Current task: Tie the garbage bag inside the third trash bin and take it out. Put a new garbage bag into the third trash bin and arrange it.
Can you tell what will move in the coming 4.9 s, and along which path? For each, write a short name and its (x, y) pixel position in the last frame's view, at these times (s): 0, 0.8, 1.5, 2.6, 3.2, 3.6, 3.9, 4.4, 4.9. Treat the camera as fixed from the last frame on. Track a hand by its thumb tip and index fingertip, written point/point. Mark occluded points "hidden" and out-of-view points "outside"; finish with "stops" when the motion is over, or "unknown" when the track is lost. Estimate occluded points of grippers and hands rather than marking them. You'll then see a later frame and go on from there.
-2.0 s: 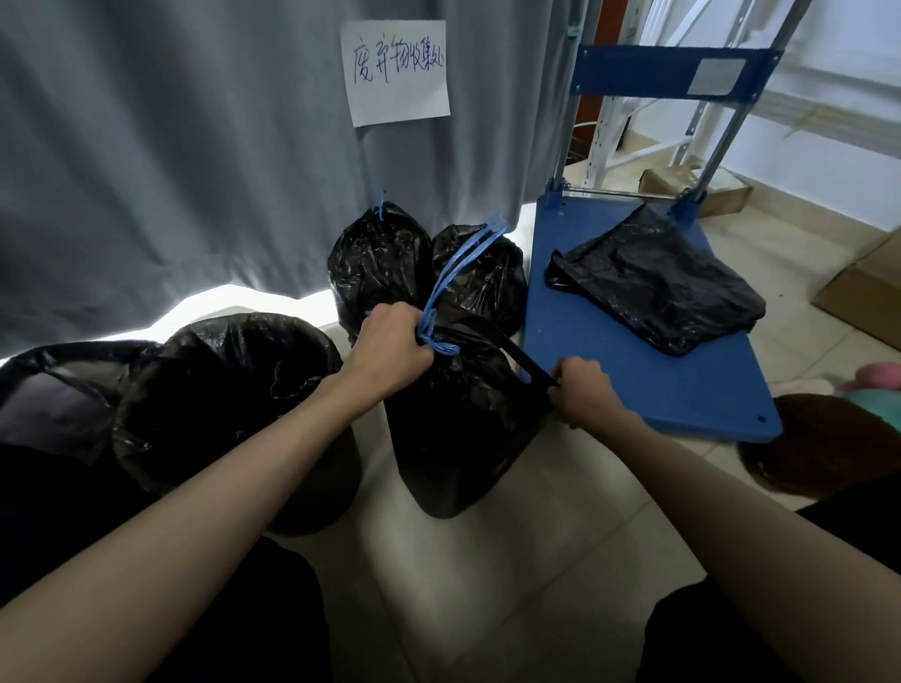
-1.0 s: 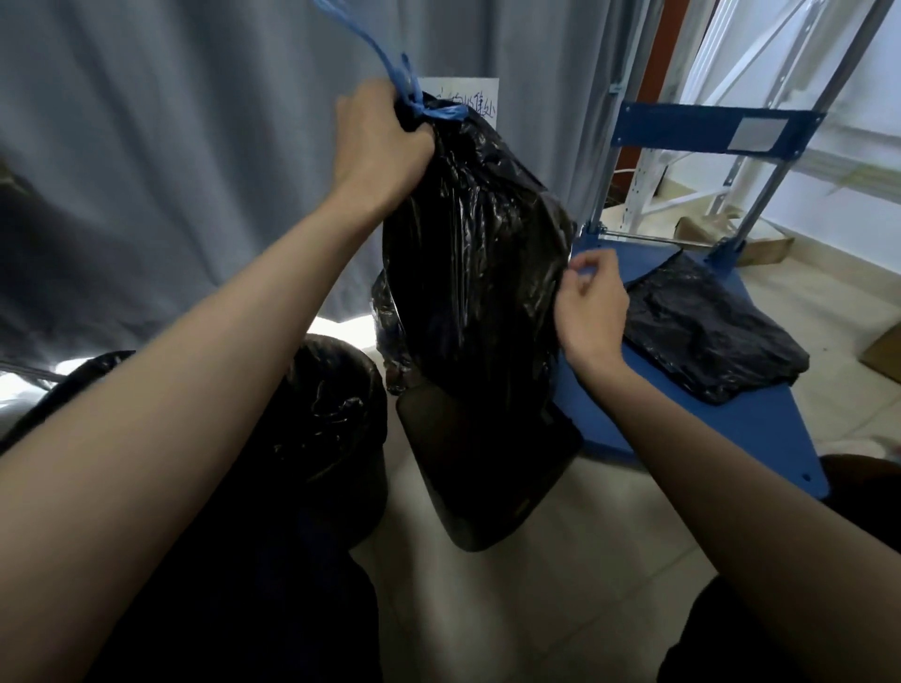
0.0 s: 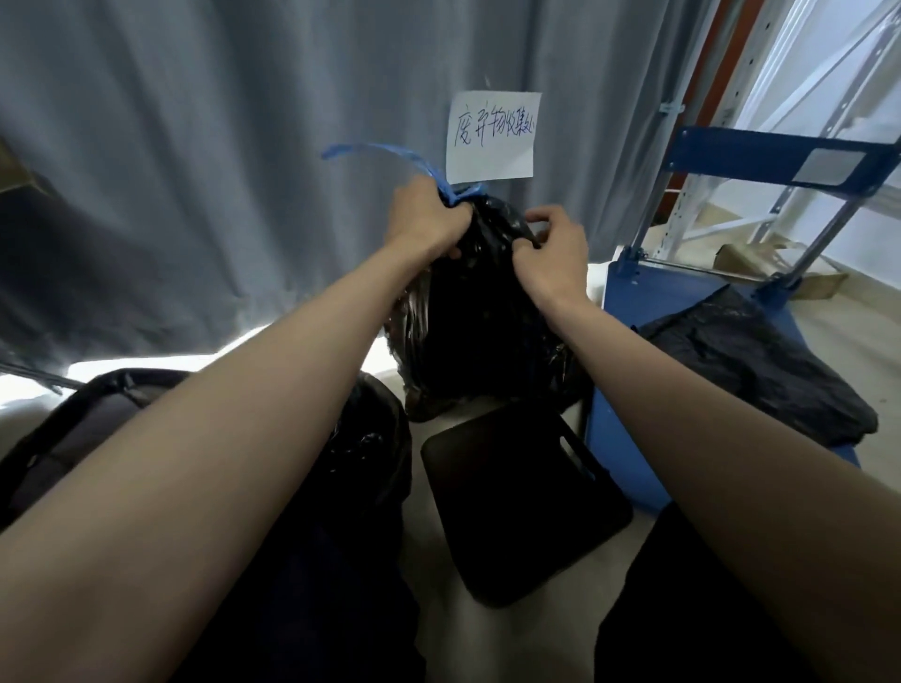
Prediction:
full black garbage bag with blue drawstring: (476, 303) (737, 318) (586, 312) (573, 487) stops
empty black garbage bag: (760, 369) (760, 369) (760, 369) (760, 369) (764, 388) (663, 380) (616, 376) (532, 441) (515, 445)
left hand: (461, 204)/(459, 218) (499, 288)/(486, 280) (501, 335)/(488, 314) (676, 408)/(674, 383) (651, 371)/(660, 308) (620, 316)/(604, 298) (618, 219)/(619, 220) (587, 275)/(558, 295) (557, 320)/(544, 314)
right hand: (524, 239)/(525, 213) (536, 320)/(534, 296) (506, 337)/(506, 322) (703, 429)/(714, 425) (721, 379)/(718, 361) (720, 245)/(700, 231) (714, 229)/(777, 173) (590, 427)/(595, 428) (519, 366)/(502, 384)

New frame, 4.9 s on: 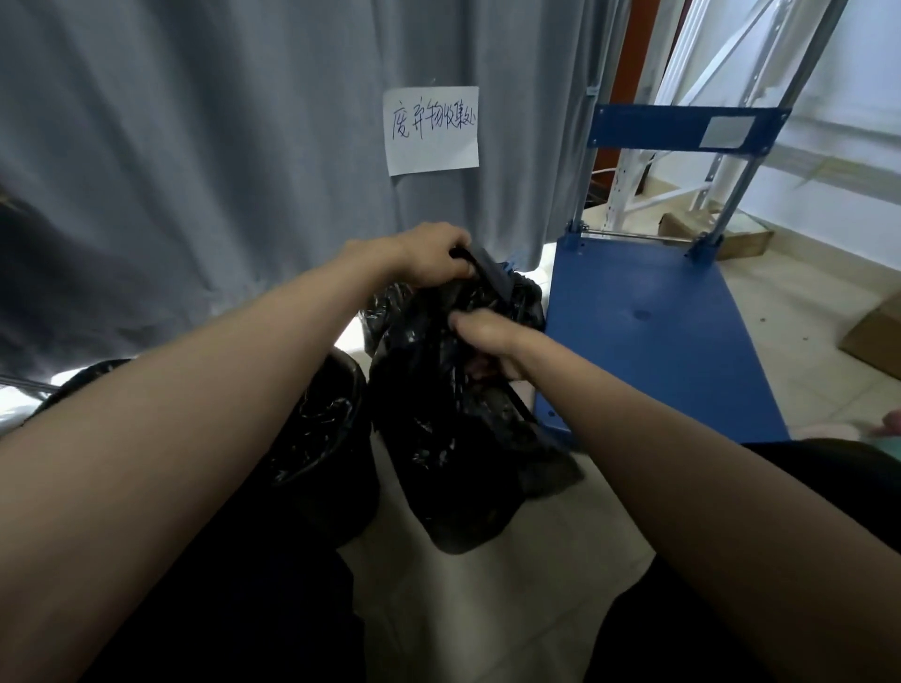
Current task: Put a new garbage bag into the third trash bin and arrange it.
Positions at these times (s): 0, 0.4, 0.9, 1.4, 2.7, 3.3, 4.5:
empty black garbage bag: (458, 387) (450, 378) (473, 404) (468, 432) (466, 418) (465, 421) (484, 421)
left hand: (471, 270)/(461, 266) (418, 279)/(427, 250) (441, 389)/(438, 385) (445, 417)/(438, 413) (397, 314)/(415, 287) (441, 378)/(453, 344) (485, 440)/(467, 402)
right hand: (446, 313)/(436, 332) (492, 322)/(487, 337) (490, 316)/(511, 297) (497, 460)/(494, 451) (533, 385)/(536, 389) (494, 388)/(492, 359) (511, 345)/(509, 341)

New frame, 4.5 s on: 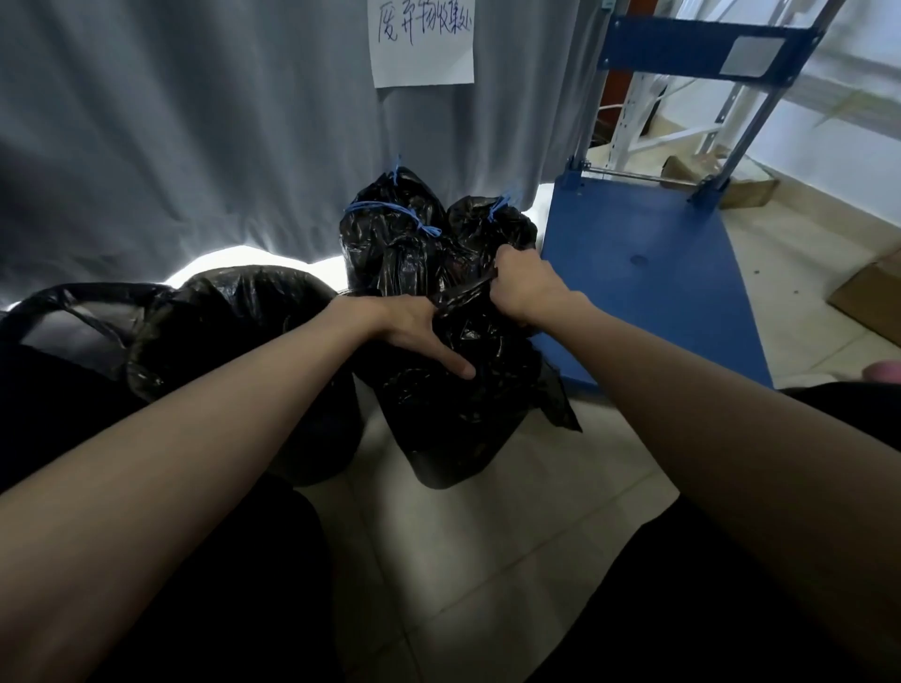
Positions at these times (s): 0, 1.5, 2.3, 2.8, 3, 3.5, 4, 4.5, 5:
empty black garbage bag: (472, 359) (453, 363) (443, 360) (447, 369) (449, 372) (449, 384) (457, 376) (471, 388) (467, 382)
left hand: (473, 373)/(455, 337) (445, 326)/(433, 319) (426, 314)/(418, 302) (411, 423)/(400, 399) (406, 435)/(401, 422) (411, 447)/(394, 446) (470, 438)/(395, 421) (399, 329)/(411, 312) (402, 279)/(410, 276)
right hand: (504, 277)/(503, 273) (495, 338)/(493, 316) (441, 329)/(454, 310) (500, 412)/(496, 399) (508, 439)/(488, 430) (493, 405)/(516, 423) (477, 382)/(513, 395) (509, 387)/(532, 384) (479, 333)/(465, 301)

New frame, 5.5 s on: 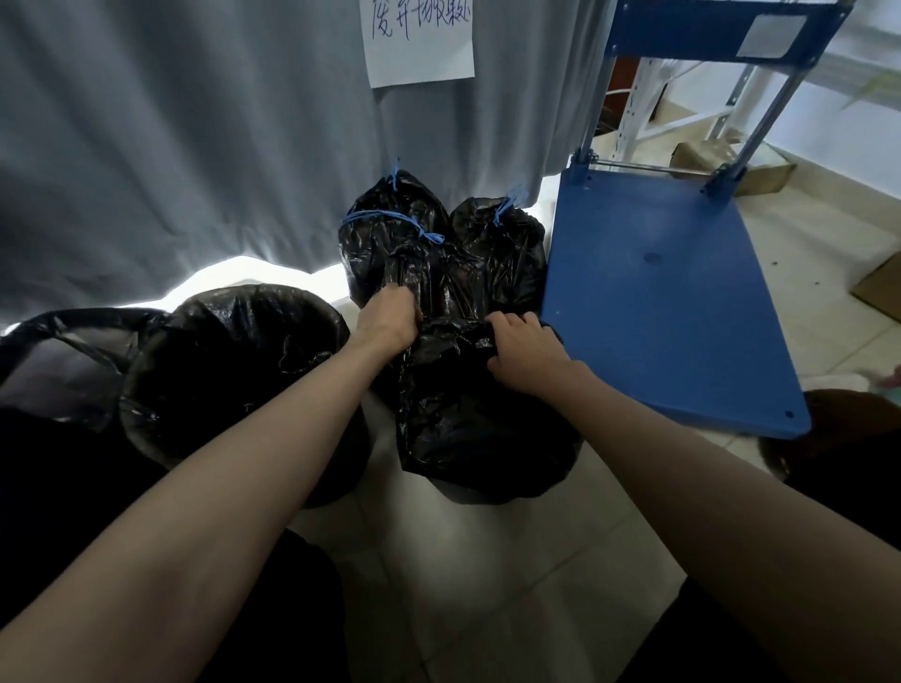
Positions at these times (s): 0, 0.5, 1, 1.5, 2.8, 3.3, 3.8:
empty black garbage bag: (479, 406) (475, 413) (472, 415) (473, 403) (480, 385) (480, 386) (476, 393)
left hand: (406, 320)/(417, 319) (408, 340)/(419, 339) (423, 338)/(439, 335) (409, 328)/(420, 322) (462, 498)/(435, 460) (433, 458)/(445, 403) (402, 426)/(397, 362)
right hand: (491, 354)/(491, 315) (514, 327)/(506, 308) (530, 326)/(535, 334) (524, 366)/(540, 361) (481, 471)/(489, 446) (469, 462)/(487, 429) (517, 422)/(536, 398)

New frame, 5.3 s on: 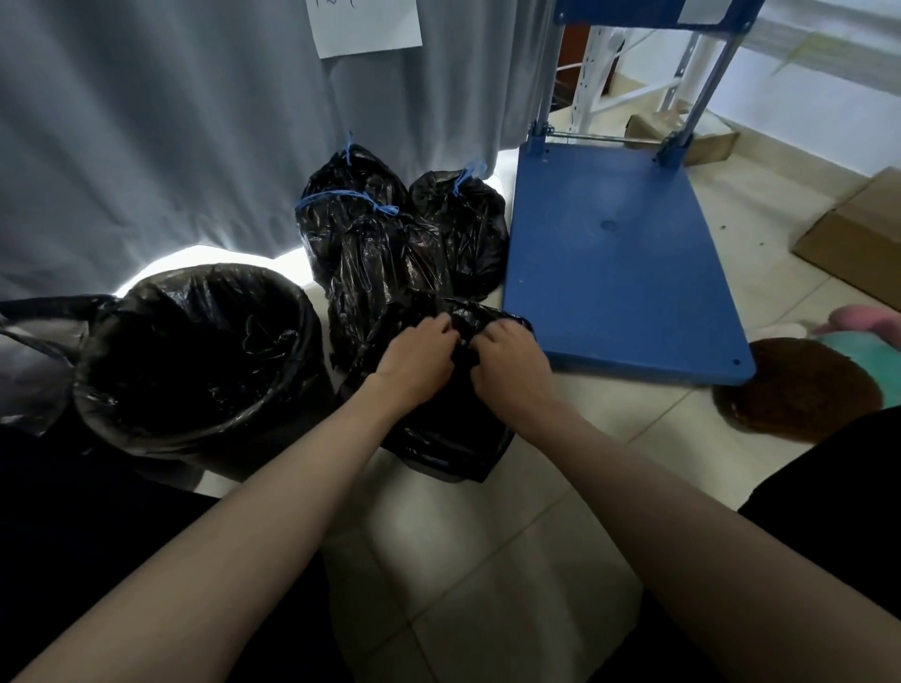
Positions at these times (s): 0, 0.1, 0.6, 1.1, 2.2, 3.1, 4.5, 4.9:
empty black garbage bag: (450, 383) (446, 380) (446, 375) (442, 375) (444, 389) (440, 383) (410, 402) (370, 399)
square black trash bin: (448, 401) (448, 401) (448, 401) (448, 401) (448, 401) (448, 401) (413, 424) (376, 422)
left hand: (454, 354)/(459, 334) (456, 390)/(461, 347) (438, 401)/(419, 384) (453, 404)/(443, 419) (399, 438)/(360, 394) (344, 419)/(339, 418) (331, 439)/(316, 408) (281, 448)/(279, 400)
right hand: (479, 360)/(472, 344) (463, 382)/(471, 366) (469, 412)/(476, 385) (462, 411)/(464, 400) (463, 470)/(480, 396) (497, 479)/(497, 479) (477, 437)/(482, 404) (429, 424)/(444, 391)

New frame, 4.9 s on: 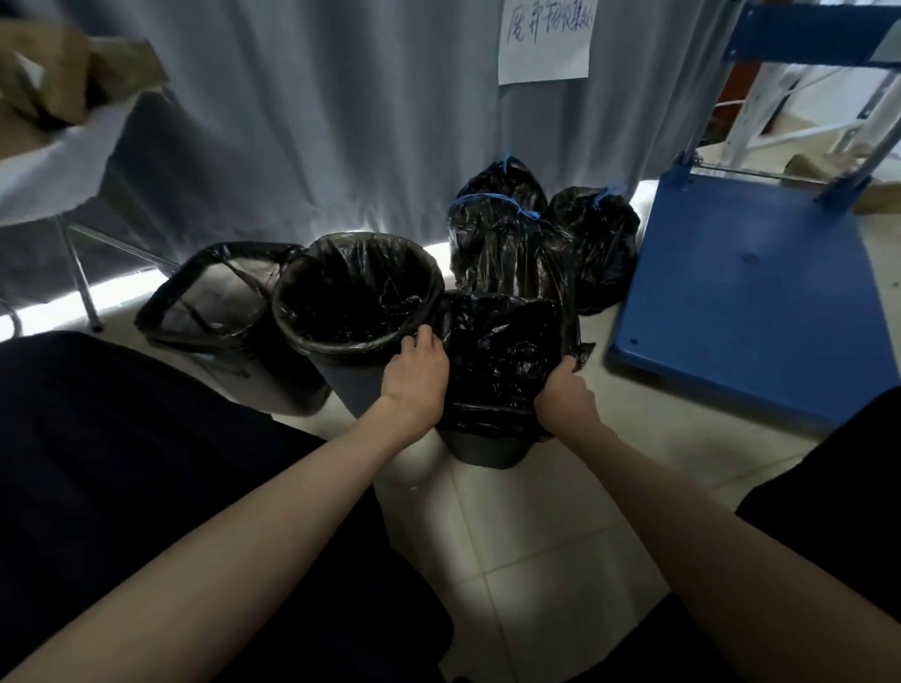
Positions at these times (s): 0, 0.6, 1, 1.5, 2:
empty black garbage bag: (500, 359) (475, 361) (456, 372) (400, 367) (369, 341)
square black trash bin: (497, 383) (476, 378) (457, 387) (405, 382) (373, 360)
round gray trash bin with black liner: (358, 313) (339, 300) (349, 278) (359, 249) (356, 242)
left hand: (425, 379)/(430, 343) (364, 350)/(353, 332) (398, 320)/(375, 303) (378, 303)/(357, 259) (372, 297)/(345, 260)
right hand: (545, 392)/(562, 369) (541, 375)/(551, 324) (522, 374)/(532, 325) (437, 400)/(463, 347) (390, 371)/(413, 327)

